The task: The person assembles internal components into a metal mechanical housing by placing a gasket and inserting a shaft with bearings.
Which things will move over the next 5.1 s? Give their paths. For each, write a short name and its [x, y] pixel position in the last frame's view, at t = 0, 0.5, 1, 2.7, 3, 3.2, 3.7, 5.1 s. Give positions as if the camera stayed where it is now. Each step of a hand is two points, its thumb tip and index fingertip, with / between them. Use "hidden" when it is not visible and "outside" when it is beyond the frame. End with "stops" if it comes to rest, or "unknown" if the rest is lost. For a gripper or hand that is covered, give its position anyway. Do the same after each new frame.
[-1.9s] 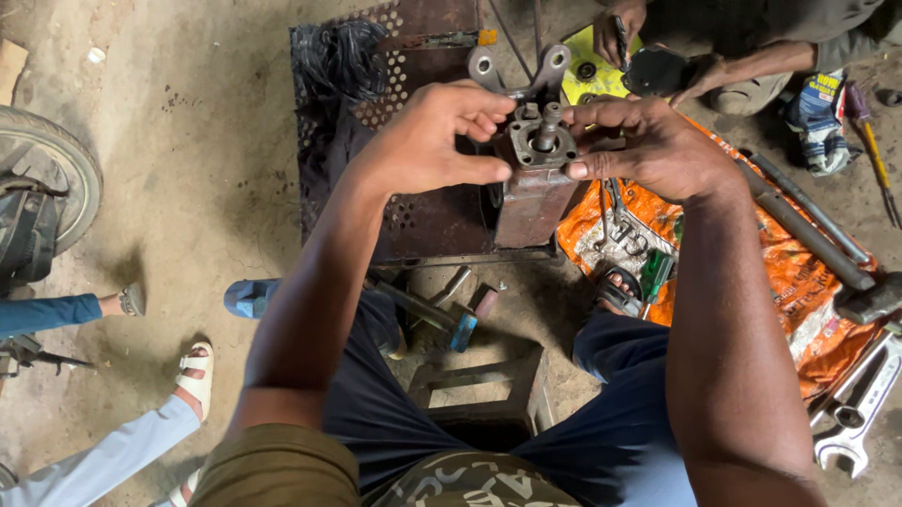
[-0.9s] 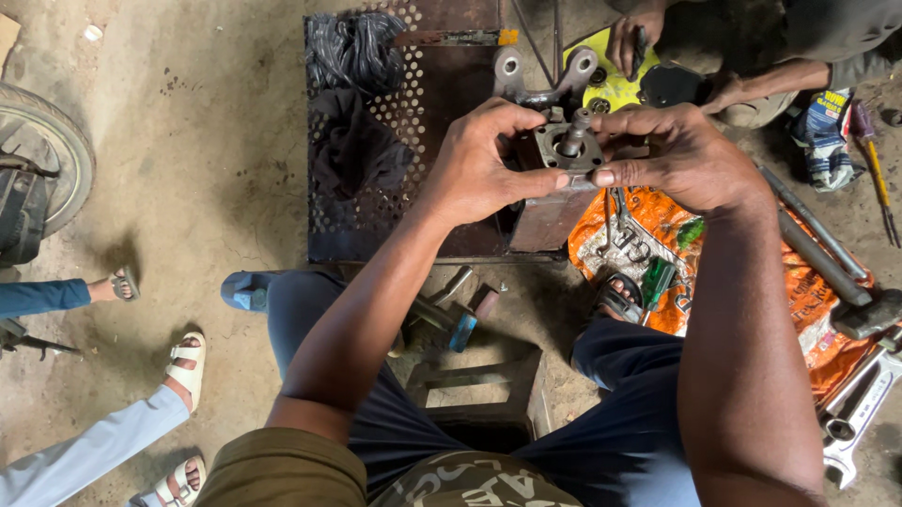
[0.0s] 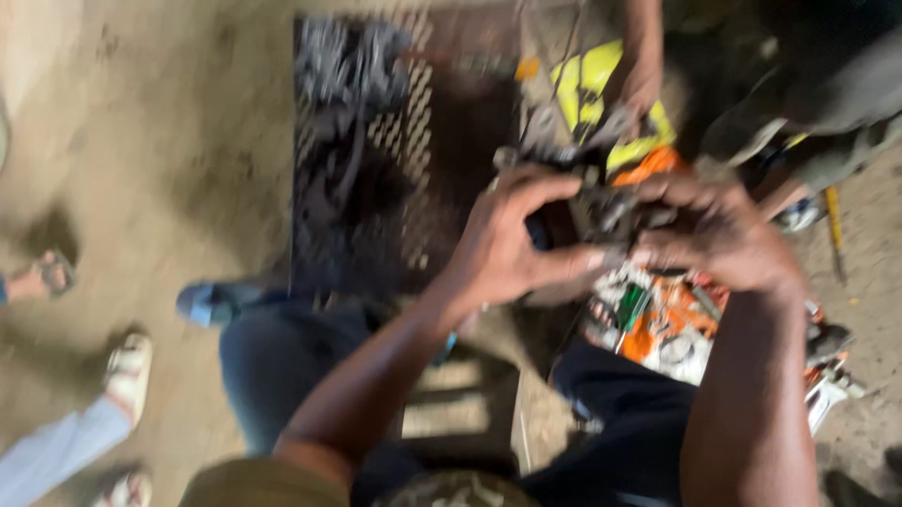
metal steering gearbox housing with shaft: [585, 225] [589, 224] [590, 231] [601, 255] [618, 260] [627, 254] [615, 251] [612, 248]
left hand: [592, 258]/[575, 183] [594, 264]/[577, 188] [595, 266]/[582, 192] [595, 266]/[596, 208] [602, 279]/[606, 216] [610, 282]/[609, 217] [603, 281]/[600, 215] [600, 278]/[594, 213]
right hand: [642, 249]/[631, 199] [640, 259]/[628, 201] [638, 265]/[628, 198] [800, 376]/[822, 367] [684, 383]/[682, 382] [636, 370]/[632, 371] [695, 288]/[668, 287] [611, 309]/[650, 290]

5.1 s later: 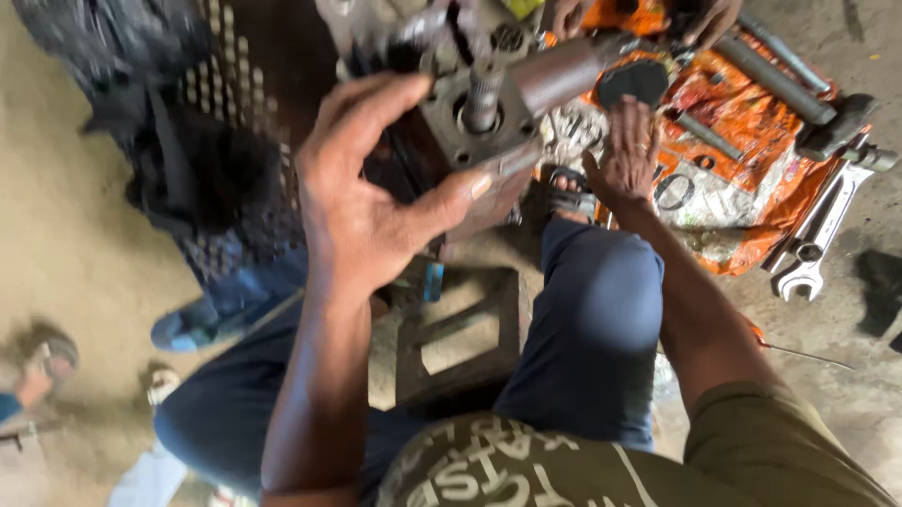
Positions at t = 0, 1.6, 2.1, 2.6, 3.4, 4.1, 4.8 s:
metal steering gearbox housing with shaft: [468, 134] [503, 98] [475, 126] [489, 105] [454, 136] [450, 125] [462, 166]
left hand: [474, 181]/[417, 97] [485, 146]/[431, 72] [457, 208]/[412, 127] [465, 186]/[415, 106] [461, 195]/[413, 102] [461, 200]/[412, 102] [461, 215]/[412, 119]
right hand: [590, 147]/[629, 103] [545, 65]/[555, 10] [600, 73]/[578, 30] [592, 55]/[597, 1] [535, 196]/[514, 90] [515, 186]/[494, 72] outside

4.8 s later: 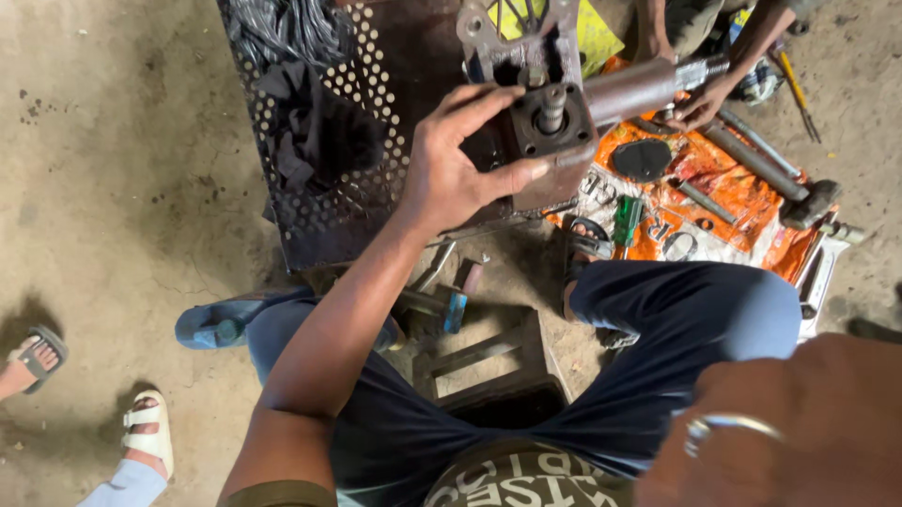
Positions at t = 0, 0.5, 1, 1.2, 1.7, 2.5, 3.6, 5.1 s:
metal steering gearbox housing with shaft: [547, 130] [546, 123] [561, 150] [565, 132] [557, 119] [565, 118] [557, 130] [557, 112]
left hand: [537, 170]/[516, 92] [542, 143]/[505, 81] [557, 157]/[527, 96] [554, 160]/[520, 99] [556, 139]/[511, 80] [559, 131]/[516, 72] [561, 155]/[520, 92] [554, 180]/[530, 102]
right hand: [773, 473]/[768, 360] outside/[743, 417] outside/[827, 390] outside/[842, 394] [827, 481]/[764, 372] [884, 304]/[785, 229] [593, 4]/outside [614, 164]/[575, 81]

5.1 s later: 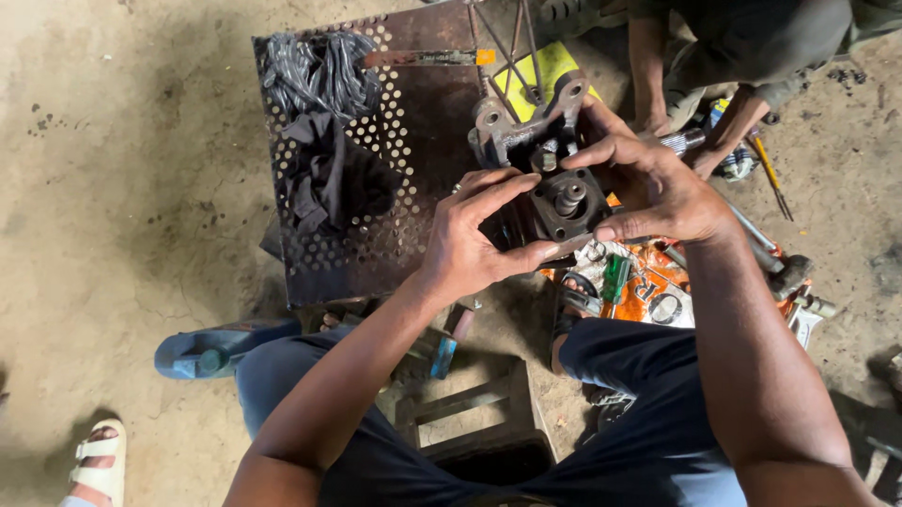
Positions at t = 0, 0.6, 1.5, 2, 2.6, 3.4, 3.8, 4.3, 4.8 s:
metal steering gearbox housing with shaft: [557, 190] [556, 183] [545, 191] [542, 191] [544, 190] [552, 204] [548, 213] stops
left hand: [548, 249]/[534, 179] [548, 249]/[532, 171] [530, 238]/[526, 176] [525, 243]/[517, 182] [528, 233]/[515, 178] [567, 217]/[520, 173] [555, 230]/[510, 182] stops
right hand: [602, 241]/[575, 166] [594, 251]/[571, 157] [602, 240]/[573, 158] [592, 244]/[567, 169] [592, 232]/[566, 161] [592, 205]/[573, 153] [646, 192]/[637, 208] [688, 140]/[679, 138] [588, 167]/[565, 158]

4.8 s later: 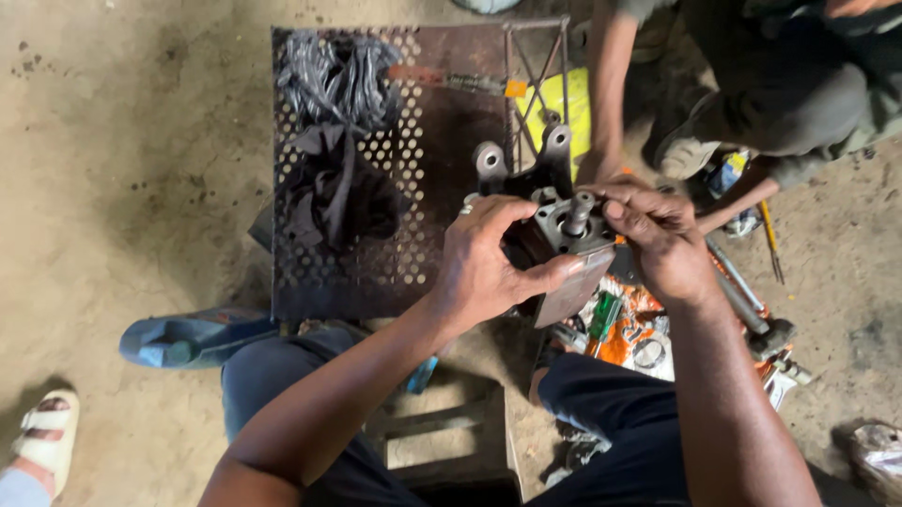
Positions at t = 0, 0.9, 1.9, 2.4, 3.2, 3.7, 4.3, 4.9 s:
metal steering gearbox housing with shaft: [564, 239] [568, 234] [573, 245] [570, 237] [575, 224] stops
small steel bolt: hidden hidden hidden hidden [622, 206] [615, 217] [604, 213] [606, 213]
right hand: [611, 206]/[589, 192] [621, 194]/[597, 189] [708, 158]/[711, 149] [704, 140]/[704, 132] [630, 213]/[636, 194] [630, 217]/[627, 202] [616, 221]/[622, 207] [615, 220]/[626, 210]

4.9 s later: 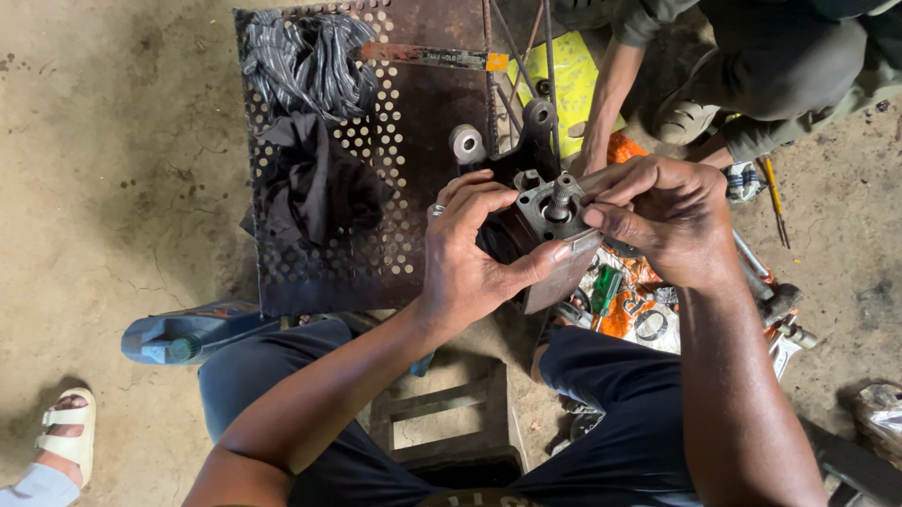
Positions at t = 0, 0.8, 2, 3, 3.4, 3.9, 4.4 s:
right hand: [593, 213]/[604, 202] [598, 213]/[612, 189] [597, 207]/[617, 190] [603, 208]/[625, 184] [601, 202]/[618, 181] [597, 209]/[613, 182] [594, 186]/[602, 163]

